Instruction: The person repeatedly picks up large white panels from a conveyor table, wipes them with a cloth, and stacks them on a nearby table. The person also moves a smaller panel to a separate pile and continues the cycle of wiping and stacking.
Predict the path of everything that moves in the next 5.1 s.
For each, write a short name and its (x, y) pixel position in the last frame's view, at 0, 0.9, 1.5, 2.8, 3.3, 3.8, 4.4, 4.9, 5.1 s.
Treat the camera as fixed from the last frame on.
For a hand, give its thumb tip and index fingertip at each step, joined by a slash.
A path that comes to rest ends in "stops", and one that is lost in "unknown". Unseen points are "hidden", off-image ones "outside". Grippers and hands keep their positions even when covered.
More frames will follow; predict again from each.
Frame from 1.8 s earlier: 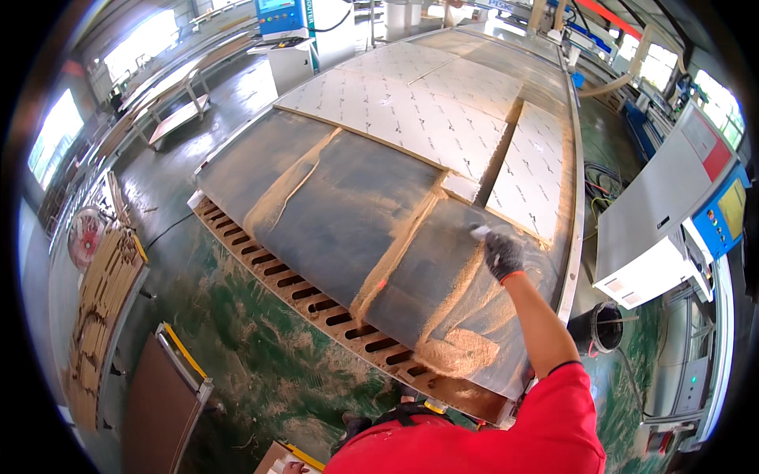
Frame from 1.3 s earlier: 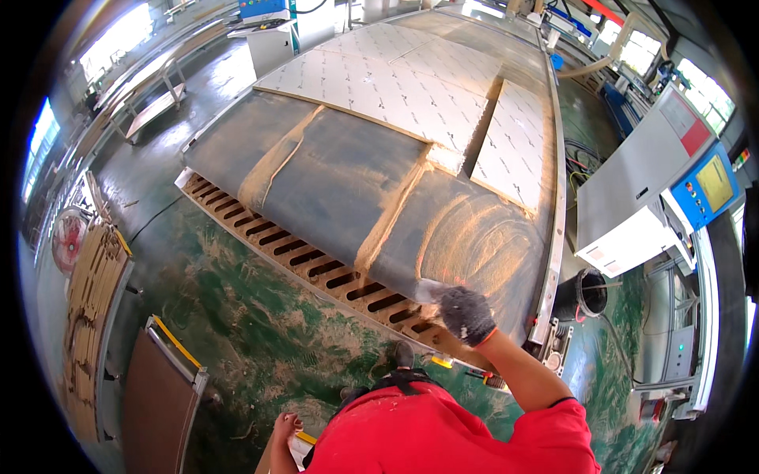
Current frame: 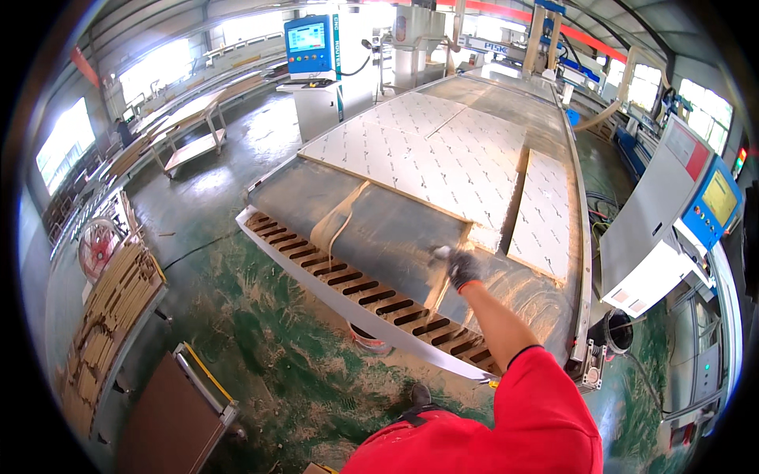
small gray scraper: (441, 254) (421, 328) stops
long narrow white panel: (542, 210) (542, 210) (533, 234) (504, 277) (484, 322) (462, 363) stops
left hand: (324, 468)/(324, 469) (324, 453)/(324, 454) (389, 386)/(390, 384) (492, 363)/(491, 365) (463, 433)/(462, 428) outside outside outside outside
right hand: (449, 257)/(450, 257) (422, 345)/(424, 340) (549, 316)/(562, 303) (524, 341)/(525, 318) (508, 383)/(503, 359) (499, 390)/(488, 365) (533, 266)/(535, 243) (529, 264)/(534, 246) (543, 261)/(554, 251)

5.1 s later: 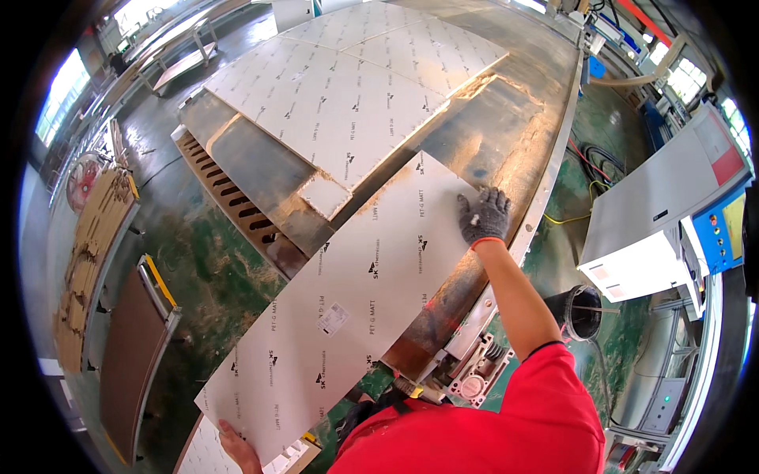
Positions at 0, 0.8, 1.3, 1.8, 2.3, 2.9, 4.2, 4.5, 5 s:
long narrow white panel: (345, 301) (341, 308) (318, 337) (317, 337) (350, 305) (311, 356) outside outside outside
left hand: (221, 421)/(232, 419) (218, 411)/(227, 412) (232, 407)/(240, 415) (231, 412)/(241, 403) (237, 410)/(249, 401) (244, 465)/(259, 456) outside outside outside
right hand: (464, 197)/(490, 188) (352, 236)/(356, 205) (320, 264)/(325, 232) (244, 361)/(232, 337) (459, 180)/(468, 164) (357, 156)/(360, 156) outside unknown

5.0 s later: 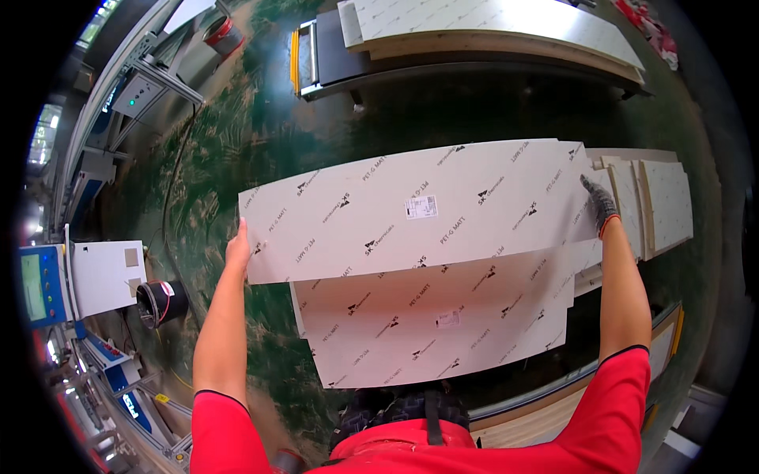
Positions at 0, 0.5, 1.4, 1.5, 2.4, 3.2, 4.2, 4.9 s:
long narrow white panel: (420, 210) (421, 202) (398, 190) (398, 190) (398, 190) (398, 190) hidden hidden
left hand: (243, 220)/(255, 234) (263, 219)/(260, 239) (280, 295)/(266, 289) (290, 338)/(280, 334) outside (343, 470)/(351, 468) outside outside
right hand: (581, 178)/(578, 185) (561, 181)/(573, 178) (509, 257)/(519, 230) (485, 293)/(493, 266) (324, 270)/(332, 241) (300, 268)/(300, 242) (214, 453)/(212, 451) outside

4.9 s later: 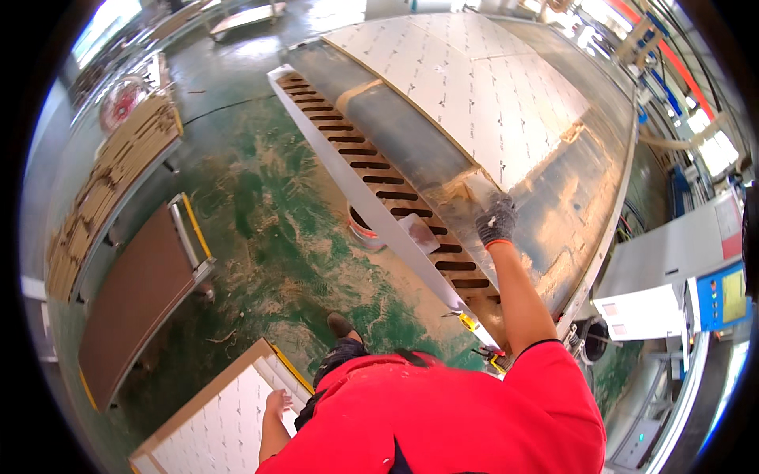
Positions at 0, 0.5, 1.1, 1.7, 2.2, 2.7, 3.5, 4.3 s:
small white panel offcut: (482, 190) (469, 175) (464, 163) (417, 148) (362, 71) (360, 78) (334, 92) hidden
left hand: (282, 388)/(286, 392) (261, 259)/(263, 262) (268, 220)/(267, 225) (242, 209)/(244, 214) (214, 209)/(216, 215) (212, 218)/(213, 223) (206, 209)/(207, 214) (177, 262)/(182, 266)
right hand: (477, 204)/(493, 192) (471, 201)/(485, 187) (461, 197)/(476, 177) (426, 176)/(436, 165) (373, 87)/(381, 84) (370, 92)/(382, 90) (339, 110)/(354, 107) (261, 146)/(260, 152)

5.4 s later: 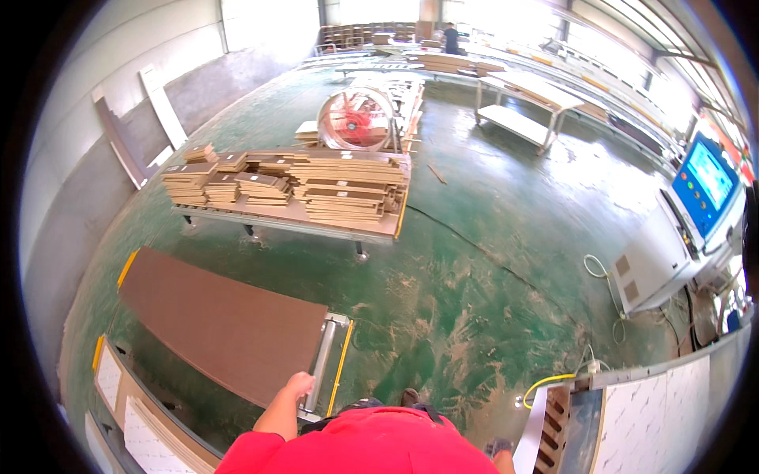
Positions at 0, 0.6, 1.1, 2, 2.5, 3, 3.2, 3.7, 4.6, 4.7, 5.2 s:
large wide white panel: (632, 427) (632, 427) (632, 427) outside outside outside hidden outside outside outside outside
left hand: (315, 378)/(313, 384) (384, 410)/(379, 410) (504, 439)/(503, 433) (616, 411)/(616, 392) (617, 403)/(612, 385) (620, 407)/(622, 388) (624, 469)/(641, 449) outside outside stops
right hand: (496, 430)/(490, 431) outside unknown

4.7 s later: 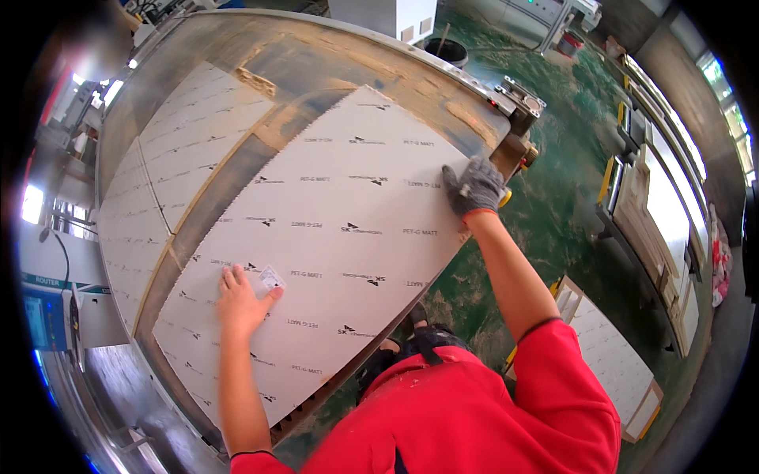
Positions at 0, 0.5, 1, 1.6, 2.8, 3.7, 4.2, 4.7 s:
large wide white panel: (302, 263) (295, 269) (297, 266) (288, 270) (227, 342) (238, 352) (240, 362) (241, 385)
left hand: (279, 292)/(233, 267) (283, 292)/(235, 268) (281, 302)/(233, 276) (282, 298)/(236, 274) (253, 390)/(220, 384) (256, 388)/(225, 383) (262, 387)/(231, 382) (284, 413)/(251, 406)
right hand: (448, 171)/(478, 158) (404, 137)/(438, 122) (334, 105)/(348, 84) (287, 166)/(291, 138) (170, 326)/(162, 298) (167, 332)/(157, 324) (187, 355)/(173, 355) (214, 390)/(199, 395)

